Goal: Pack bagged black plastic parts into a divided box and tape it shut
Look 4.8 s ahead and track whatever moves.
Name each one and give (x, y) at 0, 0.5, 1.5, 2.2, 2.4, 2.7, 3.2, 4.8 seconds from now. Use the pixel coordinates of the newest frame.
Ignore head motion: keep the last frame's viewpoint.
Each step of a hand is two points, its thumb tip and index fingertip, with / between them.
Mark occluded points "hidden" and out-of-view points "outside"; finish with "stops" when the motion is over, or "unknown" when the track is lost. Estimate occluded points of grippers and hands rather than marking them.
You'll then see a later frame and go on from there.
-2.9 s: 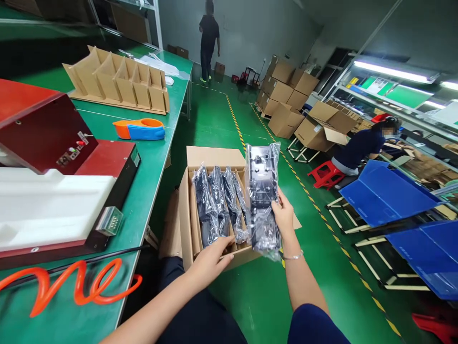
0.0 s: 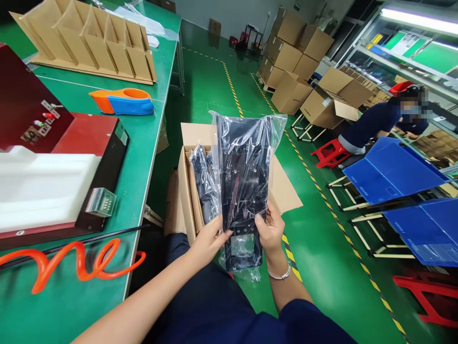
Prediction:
bagged black plastic part: (244, 191) (239, 195) (263, 180) (250, 183) (251, 184) (251, 181) (258, 175) (258, 175)
left hand: (231, 229)/(236, 218) (230, 226)/(234, 216) (231, 229)/(234, 216) (231, 243)/(235, 230) (232, 244)/(236, 232) (229, 244)/(234, 231) (209, 177)/(204, 173) unknown
right hand: (254, 214)/(258, 197) (263, 208)/(255, 190) (268, 182)/(269, 168) (254, 183)/(251, 176) (255, 181)/(251, 178) (251, 184)/(247, 179) (241, 171)/(234, 166) (237, 172)/(231, 168)

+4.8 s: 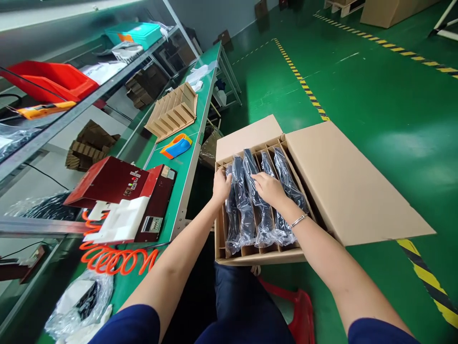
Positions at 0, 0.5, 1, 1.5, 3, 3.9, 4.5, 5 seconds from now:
bagged black plastic part: (243, 201) (241, 199) (236, 199) (246, 203) (266, 211) stops
bagged black plastic part: (258, 199) (258, 199) (258, 199) (258, 199) (266, 203) (280, 185) (289, 190) (300, 209)

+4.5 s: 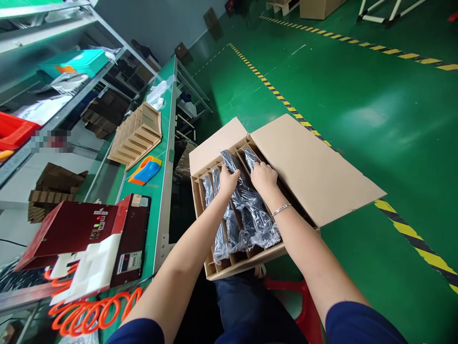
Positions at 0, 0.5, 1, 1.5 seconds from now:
bagged black plastic part: (255, 166) (255, 166) (250, 171) (242, 181)
bagged black plastic part: (242, 194) (245, 213) stops
left hand: (236, 171)/(234, 165) (251, 166)/(254, 165) unknown
right hand: (255, 170)/(255, 168) (258, 164)/(256, 163) (262, 153)/(258, 146) (252, 157)/(246, 152)

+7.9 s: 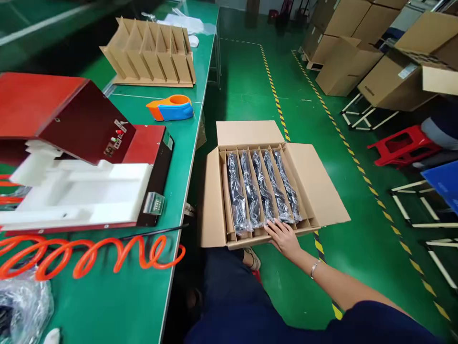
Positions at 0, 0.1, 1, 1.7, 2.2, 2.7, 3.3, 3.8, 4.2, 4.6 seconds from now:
open cardboard box with dividers: (263, 193) (263, 193) (263, 193) (263, 193) (260, 192) (263, 181) (258, 186) (283, 166) (286, 172) (285, 173)
right hand: (271, 239)/(264, 228) (272, 240)/(264, 229) (278, 239)/(262, 232) (321, 212)/(310, 207) (335, 184)/(321, 183) (301, 156)/(292, 164) (292, 159)/(286, 159) (301, 131)/(298, 133) (244, 142)/(238, 148) (248, 159)/(234, 169)

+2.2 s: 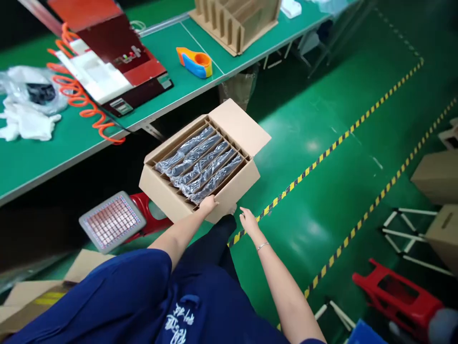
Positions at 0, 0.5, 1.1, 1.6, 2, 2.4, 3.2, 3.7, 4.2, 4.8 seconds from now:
open cardboard box with dividers: (201, 167) (209, 163) (203, 162) (207, 160) (206, 164) stops
bagged black plastic part: (185, 150) (185, 150) (185, 150) (185, 150) (185, 150) (185, 150) (185, 150) (191, 160) (189, 154) (190, 154)
left hand: (218, 203)/(214, 202) (220, 199)/(217, 198) (218, 197)/(215, 197) (206, 198)/(205, 199) (194, 156)/(198, 158) (209, 149)/(212, 152) (214, 151)/(213, 149) (218, 155)/(219, 156) (216, 153)/(214, 151) (218, 152)/(216, 154)
right hand: (241, 215)/(238, 206) (247, 176)/(239, 176) (242, 172)/(241, 169) (244, 155)/(244, 155) (213, 126)/(210, 126) (220, 143)/(207, 140) (219, 143)/(207, 140) (220, 145)/(209, 144) (211, 139)/(207, 140) (210, 138)/(205, 142)

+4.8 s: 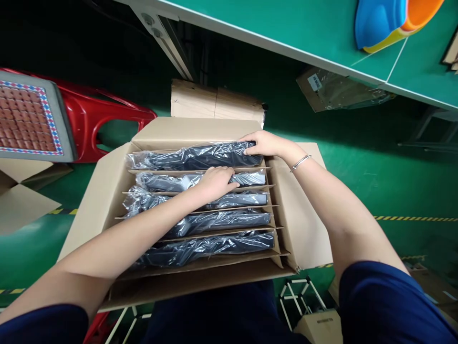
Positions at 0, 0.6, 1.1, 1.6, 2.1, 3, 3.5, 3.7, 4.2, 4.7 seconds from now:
bagged black plastic part: (206, 247) (206, 247) (206, 247) (206, 247) (206, 247) (206, 247) (206, 247) (206, 247) (194, 253) (205, 257)
bagged black plastic part: (206, 223) (206, 223) (206, 223) (206, 223) (206, 223) (206, 223) (205, 228) (205, 228) (198, 230) (189, 237)
left hand: (237, 183)/(233, 177) (238, 184)/(235, 180) (238, 182)/(235, 179) (240, 177)/(234, 176) (241, 158)/(230, 171) (237, 176)/(228, 187) (237, 176)/(229, 187) (236, 184)/(230, 189) (234, 248)/(238, 237) (242, 220)/(223, 233)
right hand: (246, 153)/(236, 146) (244, 164)/(241, 159) (237, 141)/(243, 150) (236, 138)/(242, 147) (235, 138)/(243, 148) (267, 184)/(265, 192) (249, 212)/(254, 214) (247, 205)/(257, 210) (246, 199)/(259, 205) (247, 201)/(258, 208)

